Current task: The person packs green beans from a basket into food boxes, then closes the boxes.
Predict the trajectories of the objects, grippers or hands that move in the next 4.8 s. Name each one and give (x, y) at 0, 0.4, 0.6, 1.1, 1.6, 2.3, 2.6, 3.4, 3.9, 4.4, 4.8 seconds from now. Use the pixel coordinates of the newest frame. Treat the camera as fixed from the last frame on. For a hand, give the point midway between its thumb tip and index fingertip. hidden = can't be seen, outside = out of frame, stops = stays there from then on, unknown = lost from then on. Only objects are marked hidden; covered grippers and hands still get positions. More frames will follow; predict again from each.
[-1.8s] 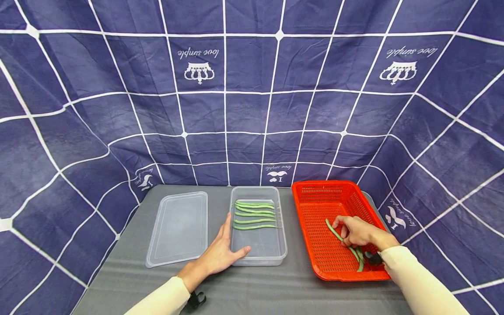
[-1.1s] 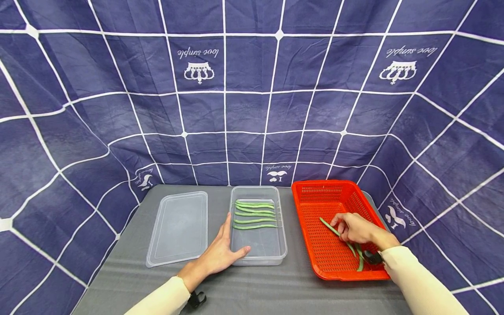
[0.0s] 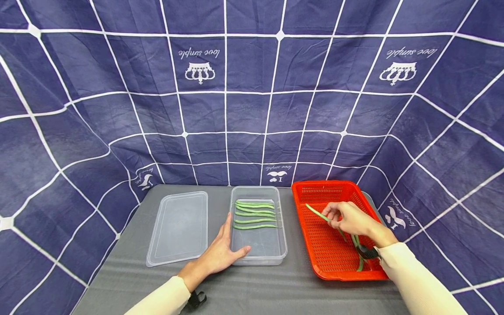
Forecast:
green bean: (328, 220) (321, 215) (315, 213) (301, 211) (288, 212) (268, 215) (263, 218) (257, 224) (257, 229) stops
right hand: (330, 224) (322, 219) (316, 216) (300, 214) (286, 214) (268, 218) (262, 221) (254, 227) (254, 231) stops

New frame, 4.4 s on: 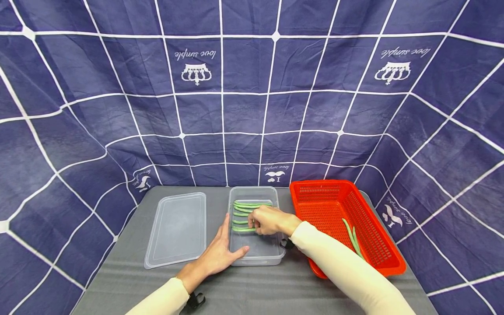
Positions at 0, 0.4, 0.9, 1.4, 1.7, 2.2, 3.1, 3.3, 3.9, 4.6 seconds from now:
green bean: (358, 248) (358, 248) (358, 248) (358, 248) (358, 248) (358, 248) (358, 248) (358, 248) (356, 247) (340, 240)
green bean: (352, 238) (352, 238) (352, 238) (352, 238) (352, 238) (352, 238) (352, 238) (352, 238) (352, 238) (339, 236)
right hand: (252, 233) (251, 233) (249, 234) (253, 229) (256, 226) (278, 219) (332, 228) (340, 235) (344, 240) (341, 245)

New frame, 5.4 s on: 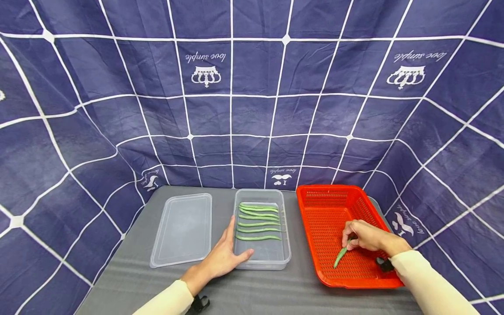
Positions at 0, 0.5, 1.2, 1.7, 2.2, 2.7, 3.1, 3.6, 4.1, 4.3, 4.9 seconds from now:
green bean: (346, 248) (344, 244) (336, 228) (334, 221) (323, 222) (311, 220) (298, 219) (282, 221) (269, 225) (264, 227) (260, 234)
green bean: (344, 249) (342, 245) (349, 239) stops
right hand: (346, 254) (345, 247) (336, 231) (332, 226) (321, 227) (308, 225) (294, 223) (278, 224) (266, 229) (262, 232) (257, 239)

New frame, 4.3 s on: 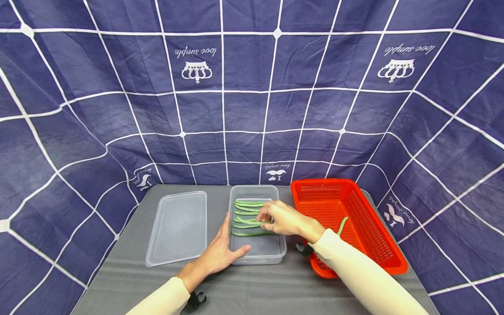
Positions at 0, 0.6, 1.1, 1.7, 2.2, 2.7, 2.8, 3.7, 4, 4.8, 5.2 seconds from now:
green bean: (259, 223) (255, 230) (254, 235) (254, 244) stops
right hand: (257, 228) (252, 235) (252, 239) (252, 241) (259, 233) (273, 226) (277, 225) (324, 224) (335, 232) (342, 237) (339, 236)

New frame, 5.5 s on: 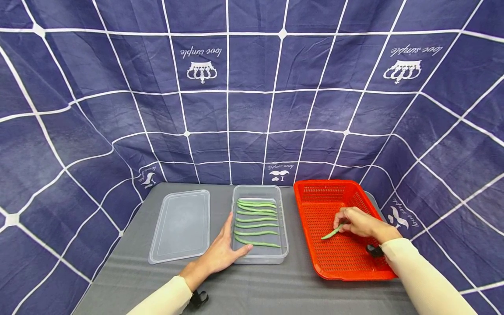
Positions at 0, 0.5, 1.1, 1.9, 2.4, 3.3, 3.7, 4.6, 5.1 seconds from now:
green bean: (338, 229) (331, 225) (326, 221) (312, 223) (300, 225) (281, 228) (273, 229) (258, 235) (255, 237)
right hand: (338, 233) (331, 229) (325, 226) (312, 227) (300, 229) (281, 231) (274, 232) (258, 238) (254, 241)

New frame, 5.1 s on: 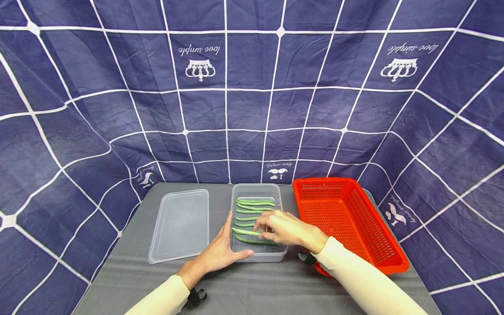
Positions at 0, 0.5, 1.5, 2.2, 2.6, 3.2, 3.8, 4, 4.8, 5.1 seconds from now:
green bean: (257, 234) (256, 238) (253, 249) (253, 249) (253, 249) (253, 249) (253, 249) (253, 249) hidden hidden
left hand: (238, 233) (238, 233) (237, 233) (237, 233) (228, 224) (198, 211) (175, 212) (169, 214) (162, 217) (163, 217)
right hand: (254, 239) (253, 243) (255, 247) (249, 239) (238, 230) (217, 219) (203, 217) (200, 218) (191, 219) (192, 221)

